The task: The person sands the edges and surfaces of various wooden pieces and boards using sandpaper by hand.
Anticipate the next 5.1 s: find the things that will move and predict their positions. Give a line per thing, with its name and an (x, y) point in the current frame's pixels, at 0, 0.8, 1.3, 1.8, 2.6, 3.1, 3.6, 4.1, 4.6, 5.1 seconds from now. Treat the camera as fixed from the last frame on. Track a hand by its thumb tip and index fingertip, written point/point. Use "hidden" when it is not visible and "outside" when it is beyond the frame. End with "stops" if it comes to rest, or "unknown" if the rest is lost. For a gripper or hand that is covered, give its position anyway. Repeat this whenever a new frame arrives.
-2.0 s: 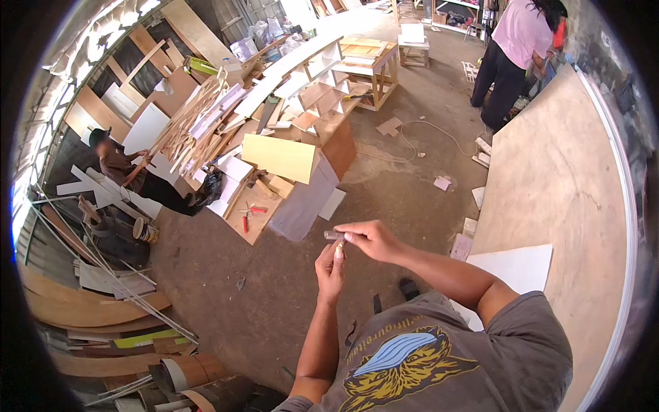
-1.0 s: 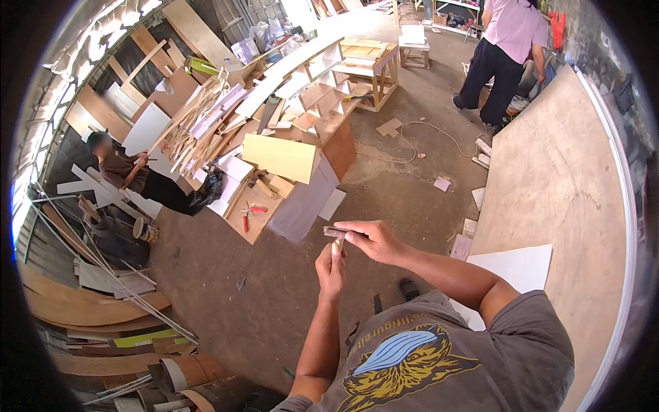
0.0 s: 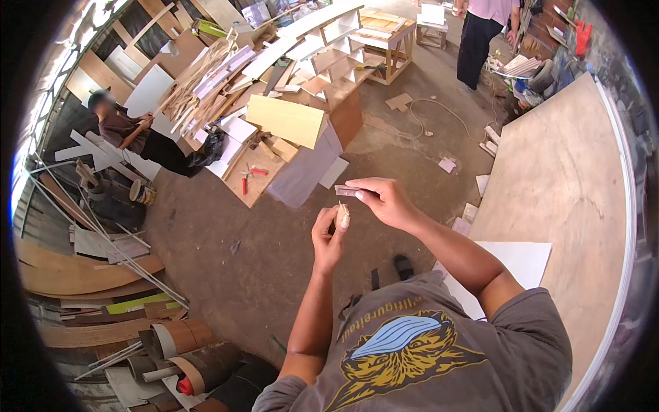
folded sandpaper: (348, 191) (337, 208) (345, 215) (373, 176) (352, 204) (349, 194) (355, 199) (384, 178) (388, 144) (394, 138)
thin wooden strip: (342, 213) (337, 223) (346, 218) (345, 233) (350, 225) (349, 213) (355, 214) (375, 198) (387, 169) (391, 160)
left hand: (348, 216)/(345, 205) (316, 222)/(346, 220) (322, 214)/(354, 213) (334, 208)/(351, 224) (343, 204)/(357, 208) (340, 208)/(356, 214) (346, 207)/(360, 222) (368, 193)/(381, 205) (381, 163)/(391, 176) (387, 153)/(395, 167)
right hand: (357, 194)/(349, 185) (345, 213)/(338, 198) (349, 215)/(356, 209) (372, 181)/(375, 176) (353, 213)/(354, 204) (356, 201)/(349, 189) (365, 206)/(356, 191) (391, 183)/(385, 169) (397, 151)/(390, 143) (403, 144)/(395, 135)

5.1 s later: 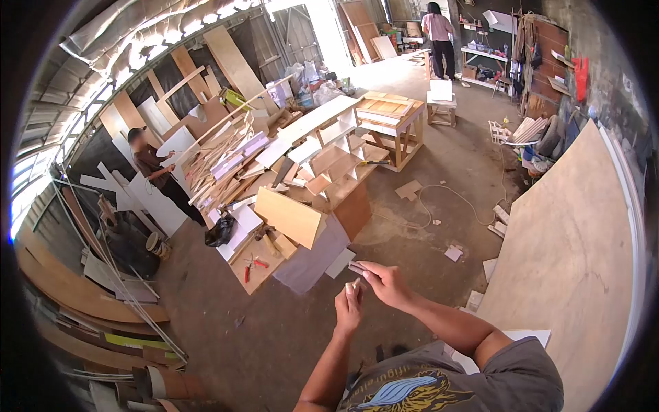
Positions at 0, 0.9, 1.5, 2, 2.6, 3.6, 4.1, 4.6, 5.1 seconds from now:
folded sandpaper: (358, 268) (254, 297) (244, 259) (265, 211) (251, 194) (254, 181) (253, 178) (257, 180) (277, 184)
thin wooden strip: (355, 287) (265, 308) (253, 272) (263, 224) (249, 204) (251, 190) (255, 192) (252, 196) (257, 206)
left hand: (349, 283)/(361, 292) (255, 307)/(269, 317) (245, 266)/(256, 276) (256, 215)/(266, 228) (243, 198)/(249, 207) (246, 183)/(252, 190) (250, 183)/(258, 189) (248, 182)/(258, 189) (257, 190)/(261, 198)
right hand: (365, 275)/(360, 264) (260, 301)/(256, 294) (247, 263)/(248, 258) (267, 214)/(269, 213) (251, 197)/(253, 196) (254, 182)/(256, 183) (254, 179)/(256, 180) (258, 181)/(260, 182) (273, 185)/(279, 187)

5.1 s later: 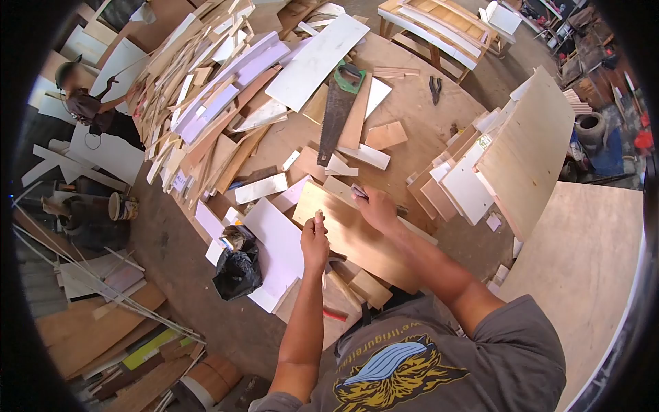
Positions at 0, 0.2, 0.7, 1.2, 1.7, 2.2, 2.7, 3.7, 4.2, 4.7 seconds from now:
folded sandpaper: (359, 192) (360, 182) (348, 170) (357, 149) (359, 136) (377, 162) (366, 265) (602, 153) (597, 165) (597, 167)
thin wooden strip: (322, 243) (318, 237) (317, 226) (316, 212) (311, 212) (302, 216) (307, 231) stops
rectangular plywood board: (355, 114) (355, 114) (355, 114) (355, 114) (348, 111) (353, 133) (336, 204) (563, 187) (560, 189) (561, 194)
left hand: (318, 214)/(323, 219) (319, 212)/(317, 215) (318, 206)/(317, 209) (318, 198)/(315, 198) (316, 202)/(310, 202) (311, 211)/(290, 205) (335, 261)/(329, 246) (563, 250)/(560, 220) (554, 250)/(546, 224) (553, 261)/(548, 230)
right hand: (353, 196)/(361, 196) (355, 184)/(359, 182) (342, 172)/(343, 179) (351, 152)/(359, 146) (350, 136)/(357, 140) (366, 161)/(374, 167) (348, 271)/(356, 260) (596, 155)/(593, 138) (590, 167)/(591, 150) (592, 170)/(590, 153)

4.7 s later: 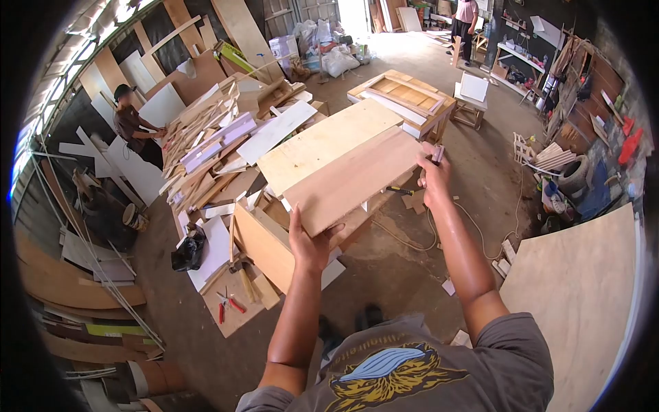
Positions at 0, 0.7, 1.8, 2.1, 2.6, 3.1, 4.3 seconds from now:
folded sandpaper: (437, 154) (341, 304) outside outside outside outside outside
rectangular plywood board: (355, 180) (328, 310) outside outside outside outside outside
left hand: (293, 208)/(311, 196) (304, 323)/(311, 311) outside outside outside outside outside
right hand: (417, 157)/(424, 145) (347, 312)/(349, 296) outside outside outside outside outside

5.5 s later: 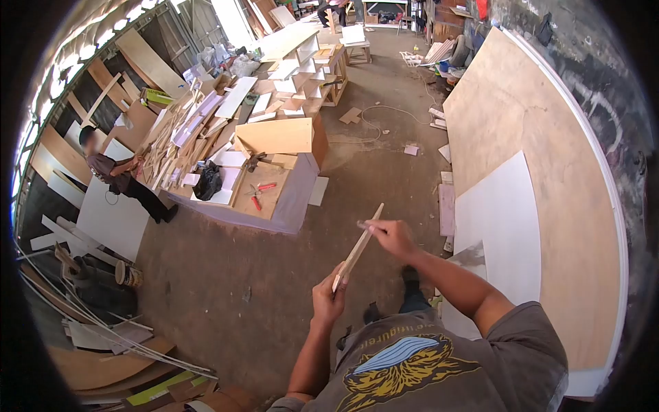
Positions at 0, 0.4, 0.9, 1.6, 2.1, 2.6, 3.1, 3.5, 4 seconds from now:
folded sandpaper: (364, 225) (373, 212) (406, 178) (381, 193) (358, 229) (352, 224) (340, 248) (346, 222) (340, 231)
rectangular plywood board: (357, 248) (357, 248) (364, 251) (363, 256) (357, 266) (344, 268) (336, 265) (338, 269) (336, 263)
left hand: (346, 279)/(342, 266) (338, 277)/(338, 273) (314, 284)/(336, 271) (364, 286)/(365, 261) (366, 297)/(356, 259) (359, 299)/(341, 264) (354, 300)/(332, 264) (354, 306)/(333, 270) (356, 296)/(331, 263)
right hand: (368, 233)/(363, 225) (378, 217)/(373, 210) (408, 181)/(405, 184) (389, 198)/(385, 188) (375, 234)/(358, 224) (366, 233)/(346, 226) (358, 239)/(340, 234) (360, 232)/(344, 221) (355, 238)/(338, 233)

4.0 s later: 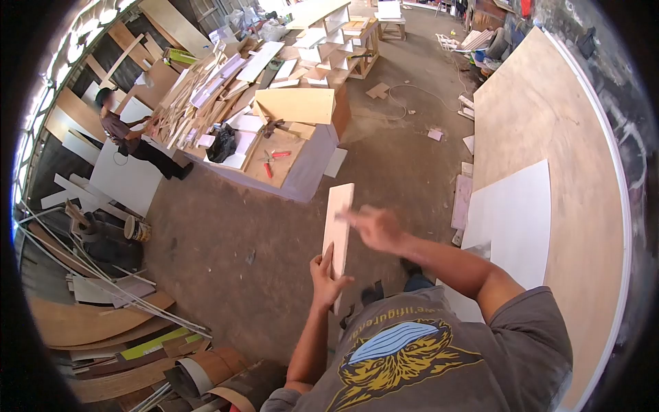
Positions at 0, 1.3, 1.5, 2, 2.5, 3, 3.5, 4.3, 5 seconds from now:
folded sandpaper: (342, 215) (404, 139) (403, 145) (394, 159) (399, 136) (392, 164) (398, 131) (387, 161) (386, 146)
rectangular plywood board: (336, 245) (397, 193) (396, 195) (394, 195) (394, 193) (400, 192) (402, 193) (397, 190) (397, 185)
left hand: (350, 282)/(330, 245) (416, 228)/(392, 194) (415, 228)/(389, 198) (414, 223)/(389, 195) (412, 223)/(388, 193) (407, 213)/(405, 204) (410, 212)/(408, 206) (402, 211)/(405, 205) (400, 207)/(404, 201)
right hand: (357, 225)/(340, 217) (414, 145)/(404, 136) (414, 150)/(403, 144) (406, 155)/(395, 148) (406, 139)/(397, 128) (405, 164)/(392, 157) (407, 138)/(396, 127) (403, 160)/(389, 154) (400, 152)/(387, 140)

